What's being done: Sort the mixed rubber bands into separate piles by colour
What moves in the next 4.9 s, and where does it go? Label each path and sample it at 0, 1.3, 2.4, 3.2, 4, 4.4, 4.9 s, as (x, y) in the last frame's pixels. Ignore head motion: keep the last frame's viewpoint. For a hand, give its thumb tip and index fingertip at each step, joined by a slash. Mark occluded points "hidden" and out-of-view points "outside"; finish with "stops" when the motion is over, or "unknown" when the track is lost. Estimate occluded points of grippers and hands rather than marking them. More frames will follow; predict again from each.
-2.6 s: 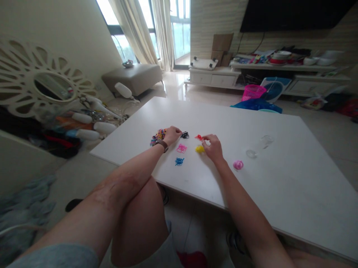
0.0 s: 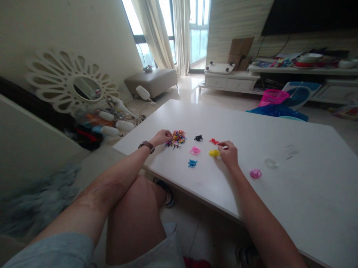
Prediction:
left hand: (173, 140)/(172, 138) (176, 139)/(176, 139) (203, 150)/(204, 150) (203, 149)/(205, 147) (202, 146)/(203, 147) (205, 148)/(205, 149) (203, 149)/(202, 149)
right hand: (220, 146)/(218, 146) (219, 146)/(217, 146) (206, 150)/(205, 150) (207, 149)/(209, 150) (209, 146)/(211, 148) (207, 147)/(210, 149) (210, 145)/(212, 147)

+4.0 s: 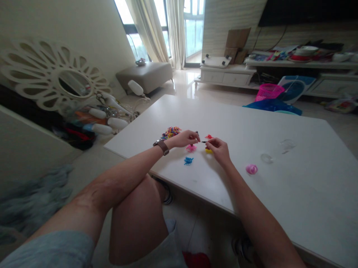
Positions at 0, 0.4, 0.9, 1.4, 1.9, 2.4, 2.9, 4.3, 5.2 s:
small tangle of dark rubber bands: (202, 142) (203, 144) (202, 142) (201, 144) (201, 145) (200, 144) (199, 147) (192, 135) (196, 142)
left hand: (198, 142)/(200, 143) (201, 145)/(201, 145) (199, 145)/(199, 146) (199, 146)/(199, 146) (199, 147)/(202, 145) (198, 146)/(199, 145) (196, 147)/(199, 147) (190, 141)/(192, 137) (195, 144)/(194, 142)
right hand: (205, 142)/(208, 144) (204, 144)/(206, 145) (206, 142)/(208, 143) (202, 145)/(203, 145) (201, 146)/(202, 146) (204, 143)/(206, 144) (204, 143)/(206, 144) (206, 142)/(207, 141) (200, 148)/(198, 146)

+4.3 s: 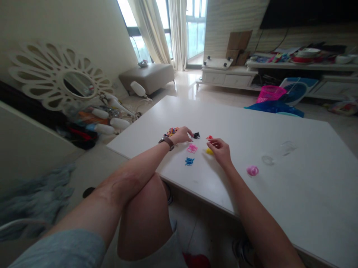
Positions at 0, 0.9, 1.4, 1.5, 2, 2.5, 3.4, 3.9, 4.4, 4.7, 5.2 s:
small tangle of dark rubber bands: (193, 136) (196, 143) (197, 144) (196, 144) (199, 144) (204, 144) (202, 144) hidden hidden hidden hidden
left hand: (191, 142)/(193, 138) (195, 144)/(195, 142) (196, 145)/(195, 143) (196, 145)/(195, 143) (197, 145)/(198, 145) (194, 145)/(194, 145) (198, 147)/(201, 146) (194, 139)/(197, 136) (178, 130)/(180, 129) (172, 135)/(173, 134) (177, 140)/(178, 140)
right hand: (207, 143)/(208, 142) (200, 148)/(199, 147) (199, 150)/(196, 145) (199, 149)/(196, 145) (199, 149)/(197, 146) (207, 145)/(205, 145) (206, 146)/(203, 145) (207, 145)/(204, 146) stops

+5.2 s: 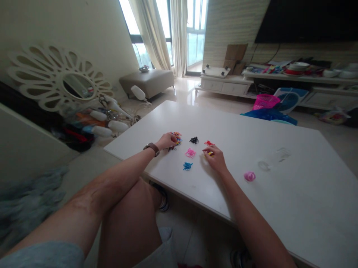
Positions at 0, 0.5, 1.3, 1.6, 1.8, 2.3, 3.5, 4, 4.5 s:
left hand: (176, 145)/(177, 144) (176, 143)/(176, 142) (178, 143)/(177, 144) (177, 143)/(177, 144) (177, 142)/(177, 142) (179, 141)/(178, 142) (178, 142)/(178, 142) (177, 143)/(178, 141) (190, 146)/(189, 145)

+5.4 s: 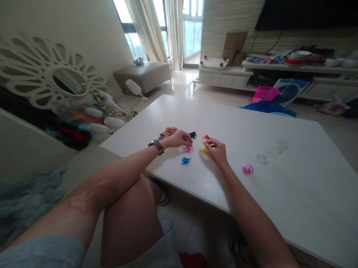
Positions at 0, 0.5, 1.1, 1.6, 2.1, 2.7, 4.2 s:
yellow rubber band: (204, 142) (211, 144) (209, 148) hidden hidden hidden hidden
red rubber band: (191, 144) (191, 144) (191, 144) (192, 144) (195, 146) (211, 141) hidden
left hand: (193, 147)/(192, 145) (193, 145)/(191, 145) (193, 146)/(191, 145) (194, 147)/(192, 145) (195, 148)/(194, 146) (188, 142)/(188, 140) (173, 143)/(172, 144)
right hand: (204, 142)/(204, 144) (211, 143)/(212, 143) (211, 147)/(210, 147) (202, 147)/(201, 146) (197, 152)/(193, 149) (213, 145)/(210, 143) (212, 146)/(209, 144)

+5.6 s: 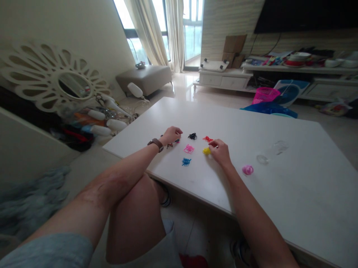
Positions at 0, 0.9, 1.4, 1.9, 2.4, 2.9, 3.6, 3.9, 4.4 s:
black rubber band: hidden hidden (172, 142) (186, 146) (190, 147) stops
left hand: (180, 137)/(182, 134) (171, 143)/(170, 143) (173, 143)/(172, 143) (184, 146)/(184, 147) (190, 149)/(189, 149) stops
right hand: (211, 146)/(209, 146) (211, 147)/(209, 147) (209, 147)/(207, 147) (197, 153)/(194, 149) (194, 156)/(189, 150) stops

